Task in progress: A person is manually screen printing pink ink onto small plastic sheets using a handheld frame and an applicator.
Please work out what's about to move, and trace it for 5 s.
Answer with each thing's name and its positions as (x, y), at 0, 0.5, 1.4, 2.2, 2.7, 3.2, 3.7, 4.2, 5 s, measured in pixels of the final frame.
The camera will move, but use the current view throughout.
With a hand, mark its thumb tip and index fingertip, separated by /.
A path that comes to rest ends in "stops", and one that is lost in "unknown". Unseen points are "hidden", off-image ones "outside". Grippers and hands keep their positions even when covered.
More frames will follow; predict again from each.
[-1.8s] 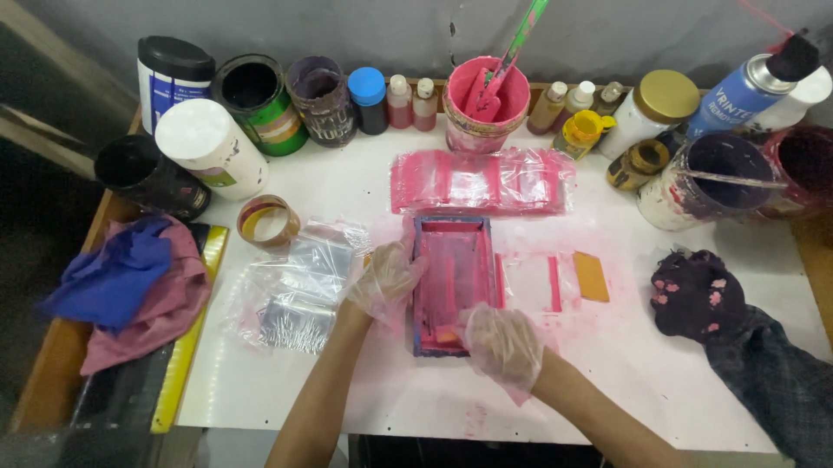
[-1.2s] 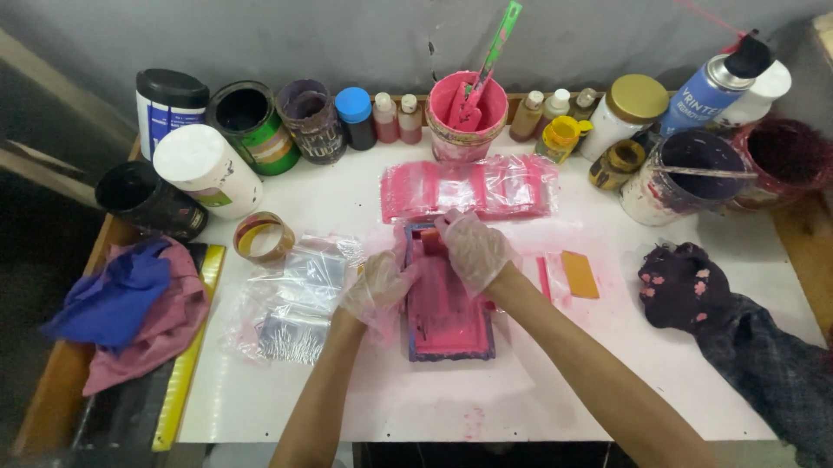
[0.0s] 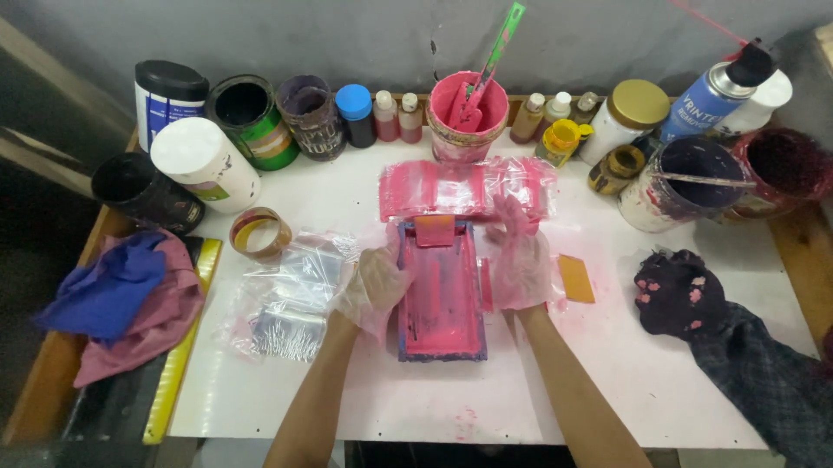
blue-edged screen printing frame: (440, 289) (365, 250) (378, 256) (390, 267) (395, 270) (408, 276) (412, 279) (454, 278) (410, 196)
ink-covered orange squeegee: (435, 230) (340, 184) (349, 200) (364, 208) (368, 210) (386, 218) (391, 220) (432, 216) (508, 213)
clear plastic sheet with pink stripes: (487, 282) (487, 282) (487, 282) (480, 285) (490, 287) (502, 286) (495, 314) stops
left hand: (419, 252)/(417, 246) (352, 234)/(327, 192) (363, 243)/(336, 196) (366, 253)/(341, 215) (372, 260)/(347, 221) (380, 253)/(355, 216) (389, 256)/(378, 224) (432, 257)/(416, 226) (380, 183)/(339, 134)
right hand: (537, 211)/(509, 189) (536, 214)/(500, 197) (589, 205)/(545, 180) (559, 258)/(559, 255) (576, 258)/(578, 253) (636, 290)/(609, 260) (597, 227)/(600, 238) (456, 209)/(447, 190) (506, 225)/(503, 211)

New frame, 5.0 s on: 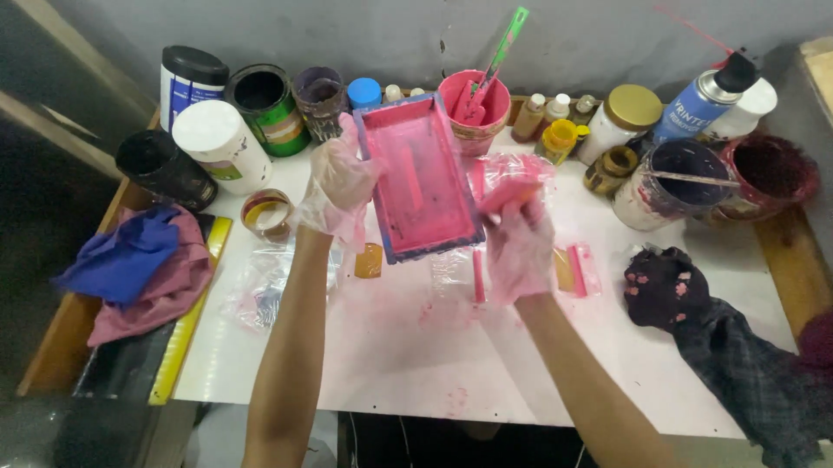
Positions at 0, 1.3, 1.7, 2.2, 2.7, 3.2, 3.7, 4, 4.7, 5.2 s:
blue-edged screen printing frame: (416, 177) (400, 206) (445, 230) (439, 234) (431, 229) (423, 222) (432, 223) (436, 219) (443, 259) (432, 268)
ink-covered orange squeegee: (508, 195) (498, 224) (458, 186) (442, 216) (445, 266) (448, 271) (447, 272) (459, 253) (463, 223) (453, 232)
left hand: (389, 163)/(353, 116) (369, 194)/(339, 149) (412, 210)/(390, 161) (403, 215)/(377, 167) (398, 209)/(368, 162) (386, 206)/(352, 163) (409, 202)/(397, 200) (406, 199)/(395, 195) (418, 232)/(405, 196) (417, 249)/(404, 215)
right hand: (505, 205)/(503, 192) (490, 229)/(488, 224) (466, 194)/(470, 183) (437, 207)/(449, 215) (452, 267)/(469, 273) (441, 280)/(466, 284) (454, 286)/(463, 280) (466, 254)/(462, 244) (461, 219)/(462, 211) (465, 227)/(462, 226)

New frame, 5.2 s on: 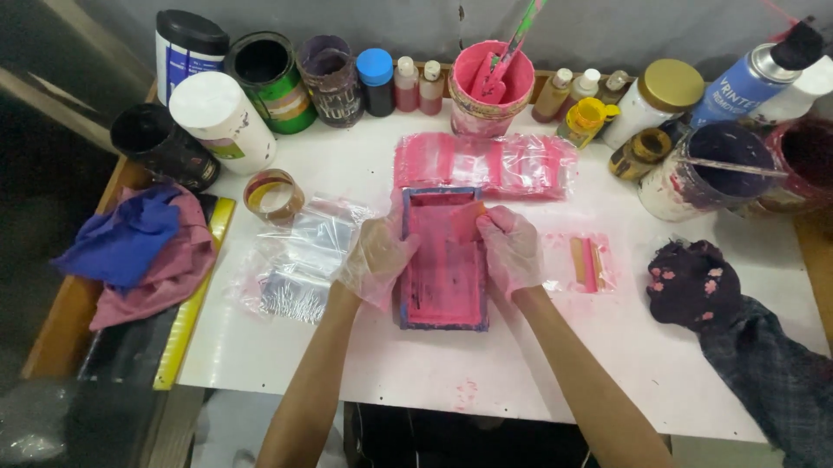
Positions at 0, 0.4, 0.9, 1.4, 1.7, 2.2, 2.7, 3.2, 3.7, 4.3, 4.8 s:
ink-covered orange squeegee: (467, 221) (489, 192) (482, 201) (491, 202) (491, 202) (490, 203) (490, 202) (491, 203) (481, 208) (440, 218) (441, 286)
left hand: (429, 239)/(416, 201) (423, 240)/(406, 195) (427, 237)/(411, 191) (437, 232)/(418, 190) (441, 230)/(419, 187) (440, 230)/(420, 188) (442, 227)/(421, 186) (440, 227)/(419, 192) (438, 229)/(417, 192) (430, 226)/(428, 202) (436, 232)/(421, 212)
right hand: (481, 216)/(478, 214) (501, 190)/(500, 188) (494, 195)/(492, 184) (498, 197)/(500, 188) (496, 195)/(500, 187) (496, 193)/(501, 189) (494, 192)/(498, 187) (496, 195)/(501, 191) (488, 203)/(487, 195) (440, 222)/(447, 224) (449, 286)/(456, 289)

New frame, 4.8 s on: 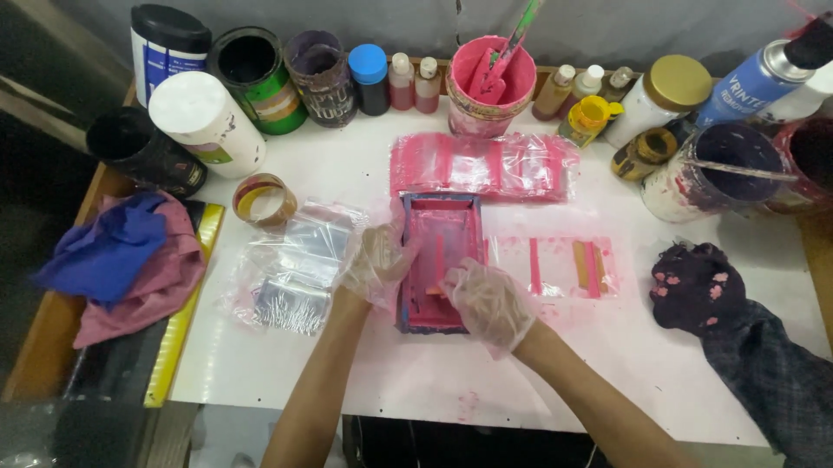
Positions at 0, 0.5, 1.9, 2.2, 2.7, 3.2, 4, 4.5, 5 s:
ink-covered orange squeegee: (441, 292) (438, 231) (439, 222) (437, 239) (438, 296) (438, 234) (439, 315) (441, 236) (443, 254)
left hand: (436, 238)/(420, 217) (426, 240)/(421, 221) (424, 242)/(416, 230) (434, 240)/(426, 222) (433, 270)/(417, 213) (430, 239)/(419, 220) (392, 320)/(397, 268) (390, 318)/(392, 256) (390, 317)/(389, 233)
right hand: (449, 293)/(457, 296) (437, 257)/(437, 250) (424, 252)/(428, 243) (426, 262)/(430, 253) (443, 303)/(444, 296) (438, 239)/(440, 234) (461, 331)/(449, 305) (438, 245)/(442, 239) (438, 257)/(439, 252)

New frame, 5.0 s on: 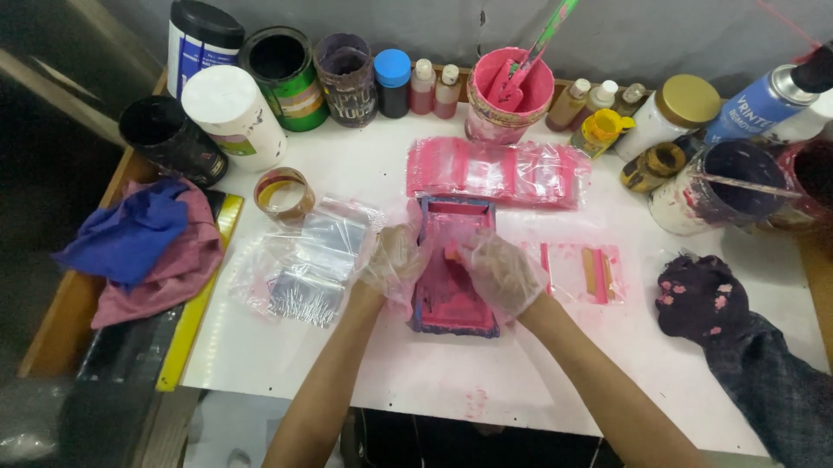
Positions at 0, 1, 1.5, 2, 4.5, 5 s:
blue-edged screen printing frame: (456, 266) (456, 267) (456, 267) (457, 269) (380, 275) (500, 353)
ink-covered orange squeegee: (456, 255) (451, 225) (455, 275) (455, 261) (388, 196) (575, 341)
left hand: (410, 309)/(415, 227) (412, 312)/(412, 261) (436, 239)/(422, 216) (412, 316)/(421, 222) (367, 249)/(355, 206) (525, 319)/(550, 291)
right hand: (451, 258)/(451, 253) (437, 242)/(439, 233) (449, 280)/(453, 278) (452, 295)/(454, 296) (614, 233)/(570, 188) (679, 204)/(622, 186)

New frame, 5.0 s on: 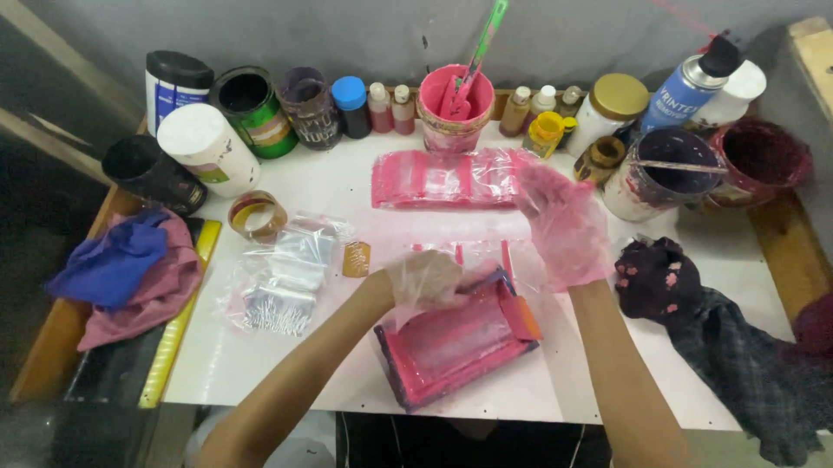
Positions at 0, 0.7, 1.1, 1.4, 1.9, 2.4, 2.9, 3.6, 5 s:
blue-edged screen printing frame: (457, 338) (479, 353) (479, 353) (479, 353) (479, 353) (479, 353) (479, 353) (479, 353) (479, 378)
ink-covered orange squeegee: (522, 319) (544, 340) (544, 340) (544, 340) (544, 340) (544, 340) (544, 340) (544, 340) (550, 385)
clear plastic sheet with pink stripes: (489, 260) (484, 265) (480, 265) (474, 264) (453, 228) (442, 209) (448, 171) stops
left hand: (467, 299)/(493, 272) (445, 244)/(428, 224) (431, 251)/(434, 249) (419, 249)/(434, 215) (403, 200)/(415, 164) (391, 165)/(405, 130) (393, 146)/(392, 127) (404, 168)/(404, 147) (472, 337)/(476, 329)
right hand: (591, 178)/(540, 168) (525, 241)/(522, 228) (520, 259)/(526, 256) (522, 249)/(516, 243) (508, 200)/(501, 186) (487, 219)/(482, 215) (519, 153)/(515, 154) (500, 223)/(496, 223) (529, 223)/(532, 241)

